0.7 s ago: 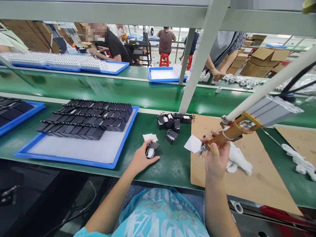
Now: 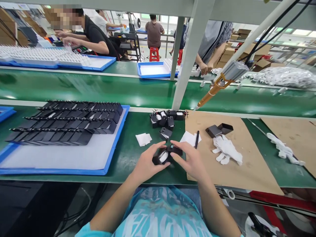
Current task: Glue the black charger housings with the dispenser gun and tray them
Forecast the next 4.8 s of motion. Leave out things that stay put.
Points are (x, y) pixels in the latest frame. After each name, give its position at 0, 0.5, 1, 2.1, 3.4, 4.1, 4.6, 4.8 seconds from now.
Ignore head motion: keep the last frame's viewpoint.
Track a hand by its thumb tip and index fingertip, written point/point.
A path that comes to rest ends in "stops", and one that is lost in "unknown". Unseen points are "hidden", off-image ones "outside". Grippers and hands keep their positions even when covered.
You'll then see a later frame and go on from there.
gold glue dispenser gun: (222, 82) (222, 82) (222, 82) (201, 133) (189, 133) (207, 123) (214, 119) (217, 119)
black charger housing: (164, 155) (159, 158) (152, 158) (155, 163) (159, 164) (148, 154) (144, 147) (140, 148)
left hand: (167, 162)/(165, 144) (164, 164)/(157, 154) (156, 161)/(154, 149) (159, 166)/(157, 159) (165, 165)/(163, 156) (151, 158)/(145, 143) (145, 152)/(142, 139) (133, 152)/(139, 143)
right hand: (173, 156)/(170, 143) (168, 153)/(159, 153) (223, 110)/(239, 101) (195, 148)/(183, 134) (189, 151)/(177, 136) (205, 143)/(191, 131) (207, 139)/(196, 130) (210, 138)/(198, 127)

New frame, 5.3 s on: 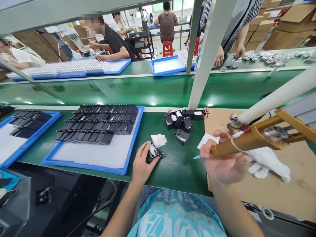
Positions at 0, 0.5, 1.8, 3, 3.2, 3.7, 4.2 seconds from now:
black charger housing: (154, 151) (153, 151) (157, 160) (158, 160) (157, 160) (154, 159) (151, 157)
left hand: (156, 155)/(151, 142) (157, 156)/(149, 144) (161, 159)/(162, 154) (164, 165)/(168, 156) (163, 163)/(171, 158) (163, 164)/(170, 157) (148, 142)/(159, 138)
right hand: (245, 154)/(225, 135) (247, 155)/(224, 136) (246, 155)/(227, 139) (246, 153)/(227, 138) (245, 152)/(227, 138) (247, 153)/(227, 137) (247, 155)/(232, 140)

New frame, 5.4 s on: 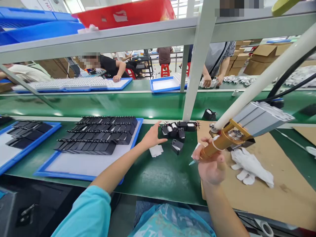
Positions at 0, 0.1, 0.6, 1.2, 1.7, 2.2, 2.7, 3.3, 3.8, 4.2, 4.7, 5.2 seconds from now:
gold glue dispenser gun: (232, 134) (230, 135) (231, 136) (219, 134) (221, 137) (214, 134) (217, 134) (229, 131) (229, 132) (231, 132) (230, 136) (235, 135)
black charger housing: (164, 130) (164, 130) (164, 169) (169, 171) (169, 171) (170, 173) (166, 169) (170, 168) (172, 169) (163, 168) (121, 148) (116, 148)
left hand: (164, 139)/(160, 122) (167, 138)/(163, 122) (163, 181)/(168, 161) (170, 177)/(167, 166) (170, 177)/(168, 169) (175, 175)/(171, 166) (169, 174)/(167, 164) (173, 168)/(175, 163) (174, 172)/(174, 167) (162, 157)/(166, 157) (125, 148)/(121, 143) (133, 119)/(134, 107)
right hand: (220, 154)/(209, 143) (220, 154)/(209, 142) (217, 155)/(207, 143) (202, 154)/(193, 144) (202, 156)/(194, 147) (196, 156)/(186, 141) (207, 157)/(192, 140) (218, 146)/(204, 142) (218, 146)/(206, 143) (220, 146)/(208, 143) stops

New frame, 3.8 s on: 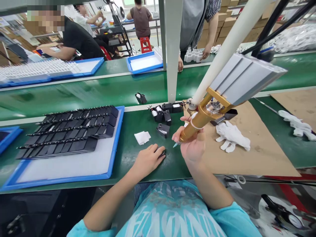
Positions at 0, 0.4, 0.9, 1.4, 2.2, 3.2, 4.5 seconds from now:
gold glue dispenser gun: (212, 107) (214, 107) (214, 111) (218, 110) (221, 111) (217, 105) (196, 119)
black charger housing: (161, 153) (150, 155) (103, 143) (97, 144) stops
black charger housing: (141, 99) (141, 99) (141, 99) (141, 99) (144, 142) (146, 162) (152, 162)
left hand: (163, 155)/(163, 150) (147, 145)/(153, 143) (107, 142)/(101, 137) (111, 108)/(108, 93) (148, 146)/(145, 142) (157, 165)/(155, 149) (163, 159)/(157, 152)
right hand: (201, 125)/(190, 123) (203, 124)/(192, 122) (204, 125)/(190, 120) (205, 126)/(191, 121) (206, 127)/(192, 123) (203, 127)/(189, 121) (180, 146)/(164, 127)

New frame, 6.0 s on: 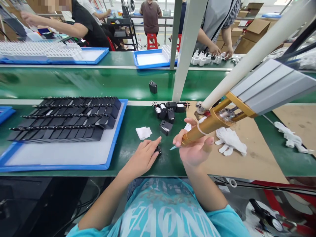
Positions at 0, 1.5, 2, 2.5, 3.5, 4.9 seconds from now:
gold glue dispenser gun: (225, 114) (223, 113) (225, 112) (224, 123) (220, 114) (211, 114)
black charger housing: (157, 150) (110, 140) (104, 134) stops
black charger housing: (153, 87) (153, 87) (153, 87) (121, 75) (154, 158) (156, 155)
left hand: (158, 152)/(162, 139) (113, 139)/(110, 131) (112, 113)/(101, 100) (129, 89)/(121, 83) (151, 152)/(152, 142) (161, 156)/(159, 145)
right hand: (213, 136)/(195, 125) (210, 132)/(194, 120) (211, 131)/(199, 117) (215, 136)/(205, 117) (197, 138)/(190, 126) (186, 141)/(175, 123)

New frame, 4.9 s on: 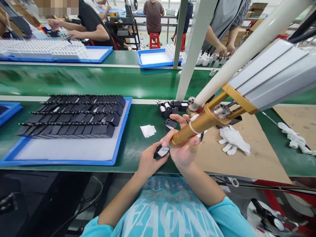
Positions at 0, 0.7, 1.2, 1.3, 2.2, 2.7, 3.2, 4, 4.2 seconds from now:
gold glue dispenser gun: (221, 111) (225, 109) (228, 111) (230, 110) (233, 114) (231, 111) (237, 100) (234, 68) (234, 68)
black charger housing: (162, 152) (157, 148) (164, 148) (168, 146) (172, 143) (172, 145) (167, 146) (157, 145) (160, 151)
left hand: (166, 154)/(163, 143) (161, 152)/(160, 139) (162, 149)/(168, 139) (163, 149)/(169, 139) (167, 148)/(168, 142) (165, 147)/(165, 142) (157, 136)/(162, 137) (155, 145)/(155, 133) (160, 156)/(161, 136)
right hand: (196, 137)/(184, 120) (207, 134)/(193, 119) (214, 132)/(203, 119) (215, 132)/(204, 119) (218, 132)/(204, 120) (216, 132)/(205, 120) (211, 124)/(211, 115) (161, 159)/(154, 147) (162, 157)/(158, 145)

